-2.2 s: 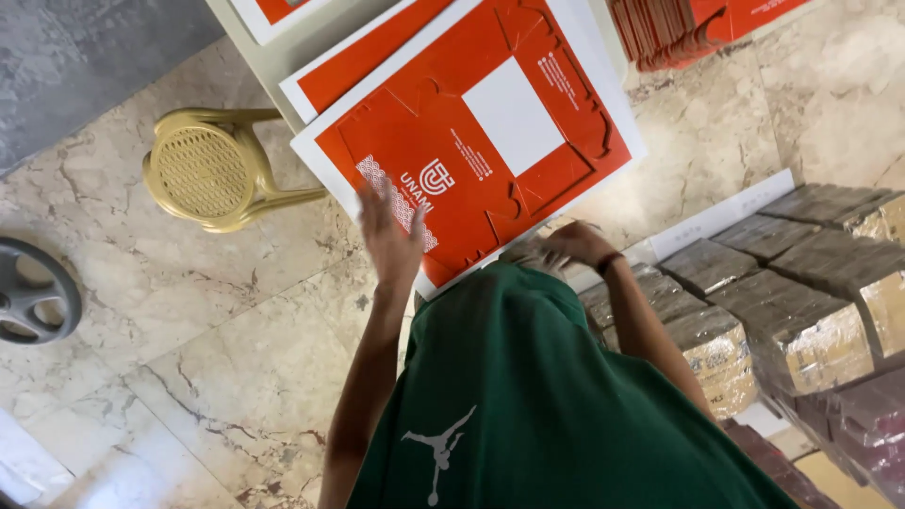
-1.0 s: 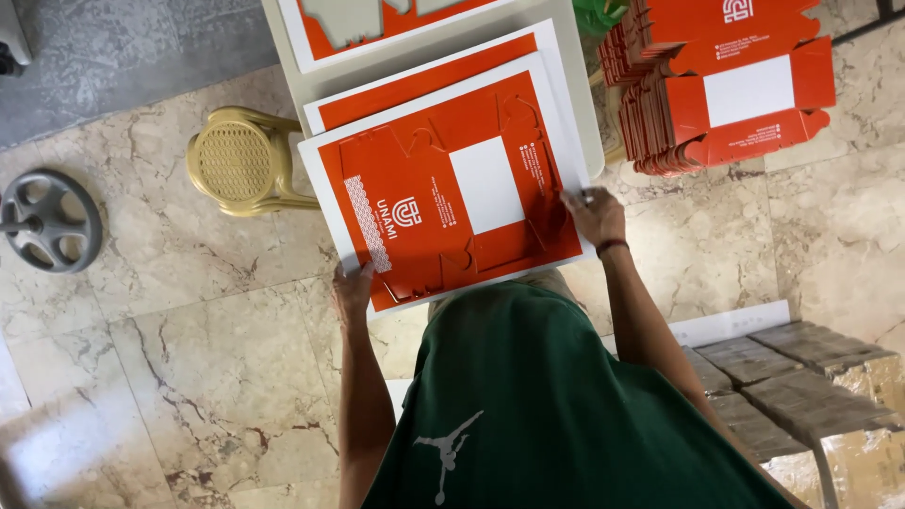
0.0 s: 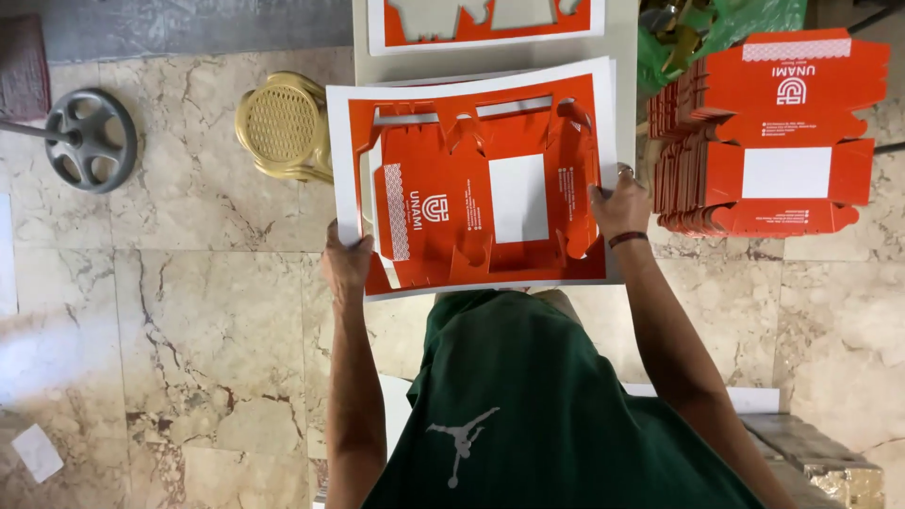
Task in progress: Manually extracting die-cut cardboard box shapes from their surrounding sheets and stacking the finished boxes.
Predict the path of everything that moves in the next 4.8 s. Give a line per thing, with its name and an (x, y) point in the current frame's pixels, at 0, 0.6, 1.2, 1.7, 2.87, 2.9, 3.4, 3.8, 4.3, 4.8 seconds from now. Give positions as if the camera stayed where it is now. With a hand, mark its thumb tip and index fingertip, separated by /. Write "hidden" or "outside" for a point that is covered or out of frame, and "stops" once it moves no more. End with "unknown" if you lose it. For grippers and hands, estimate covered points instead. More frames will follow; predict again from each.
red and white cardboard sheet borders: (478, 181) (484, 136) (480, 143) (492, 203) outside outside outside outside outside outside
left hand: (371, 240)/(344, 223) (363, 182)/(333, 162) (354, 193)/(318, 170) (382, 233)/(358, 216) outside outside (415, 57)/(416, 4) (418, 61)/(429, 45) (383, 134)/(350, 111) (405, 224)/(373, 207)
right hand: (589, 192)/(616, 175) (608, 150)/(638, 138) (613, 159)/(645, 145) (593, 207)/(621, 199) outside outside (554, 33)/outside (567, 35)/(553, 6) (581, 144)/(600, 115) (549, 205)/(577, 178)

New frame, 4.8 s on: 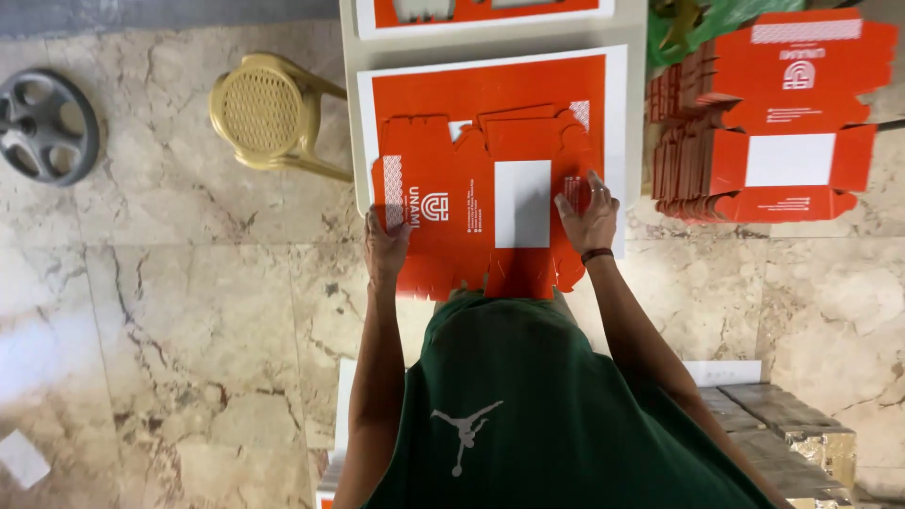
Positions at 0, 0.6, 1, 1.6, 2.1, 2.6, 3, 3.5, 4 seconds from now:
red die-cut box blanks: (484, 206) (462, 218) (497, 180) (518, 165) (757, 150) (800, 108) (786, 117) (805, 114) (805, 114)
red printed die-cut cardboard sheets: (491, 96) (491, 96) (491, 96) (491, 96) (491, 96) (491, 96) (491, 96) (491, 96) (508, 156)
left hand: (408, 225)/(372, 207) (378, 230)/(370, 219) (372, 199)/(358, 177) (412, 157)/(401, 116) (711, 41)/(733, 21) (779, 29)/outside (738, 60)/(728, 49) (622, 74)/(629, 59) (408, 87)/(399, 59)
right hand: (559, 202)/(589, 173) (553, 210)/(568, 196) (614, 217)/(638, 186) (648, 213)/(648, 207) (783, 248)/(771, 254) (813, 202)/(796, 223) (773, 200)/(763, 215) (683, 233)/(684, 238) (622, 239)/(630, 238)

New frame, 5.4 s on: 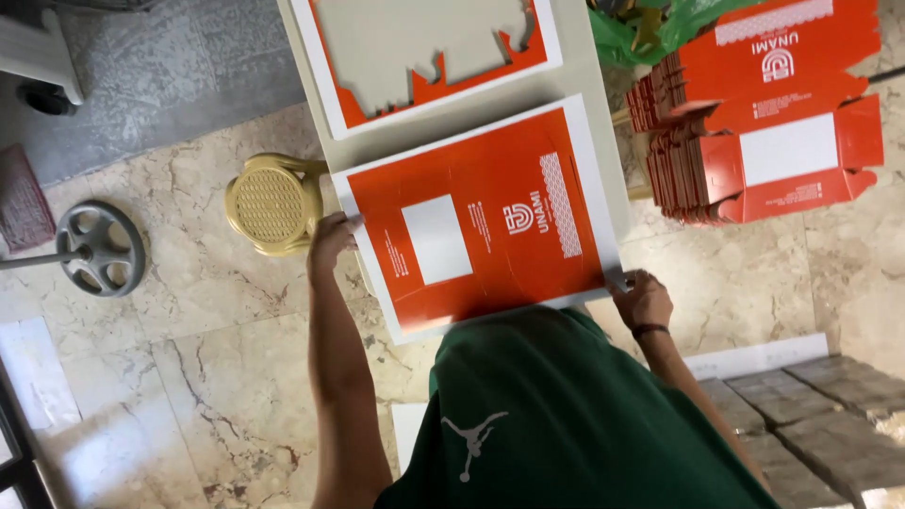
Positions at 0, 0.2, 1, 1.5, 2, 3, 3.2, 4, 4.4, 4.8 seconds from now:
red printed die-cut cardboard sheets: (478, 223) (469, 223) (485, 222) (485, 245) (462, 248) (472, 240) (473, 237) (472, 241) (466, 242) (487, 248)
left hand: (358, 209)/(357, 212) (362, 238)/(363, 238) (419, 317)/(397, 294) (384, 329)/(371, 309) (417, 327)/(382, 298) (532, 248)/(544, 188) (536, 253)/(551, 199) (512, 256)/(537, 221) (482, 301)/(524, 264) (497, 303)/(539, 266)
right hand: (606, 283)/(623, 277) (608, 281)/(625, 275) (618, 285)/(646, 292) (596, 292)/(598, 289) (577, 294)/(587, 297) (576, 169)/(576, 178) (555, 145)/(557, 142) (609, 288)/(609, 301) (512, 313)/(514, 311) (523, 320)/(529, 331)

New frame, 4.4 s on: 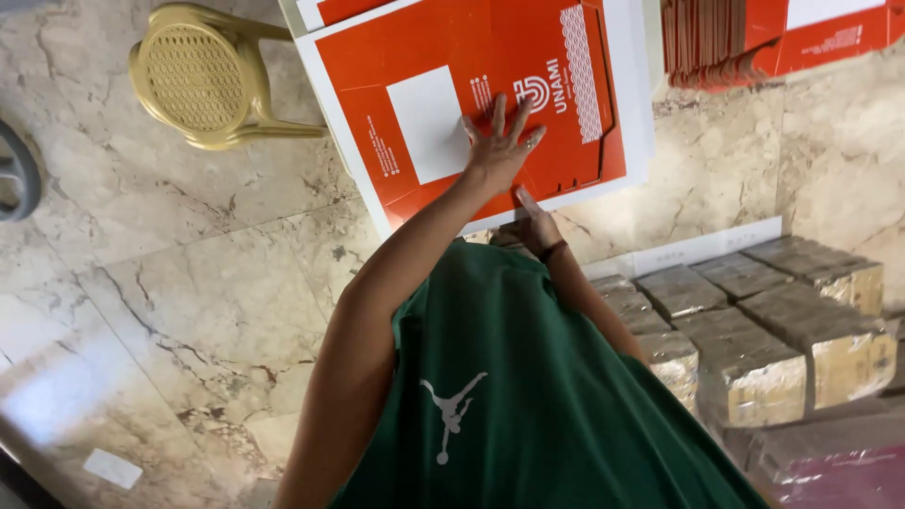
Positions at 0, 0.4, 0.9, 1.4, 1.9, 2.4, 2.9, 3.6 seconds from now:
red printed die-cut cardboard sheets: (474, 102) (500, 107) (499, 105) (506, 106) (502, 107) (511, 101) (505, 107) (516, 111)
left hand: (495, 175)/(543, 126) (511, 176)/(562, 126) (490, 185)/(526, 126) (473, 195)/(493, 146) (427, 194)/(476, 148) (425, 187)/(458, 117) (453, 136)/(455, 85) (465, 49)/(451, 17)
right hand: (527, 188)/(524, 191) (539, 196)/(544, 209) (546, 184)/(543, 179) (544, 194)/(533, 191) (460, 227)/(464, 223) (453, 232)/(458, 221) (446, 244)/(467, 213) (521, 219)/(522, 216)

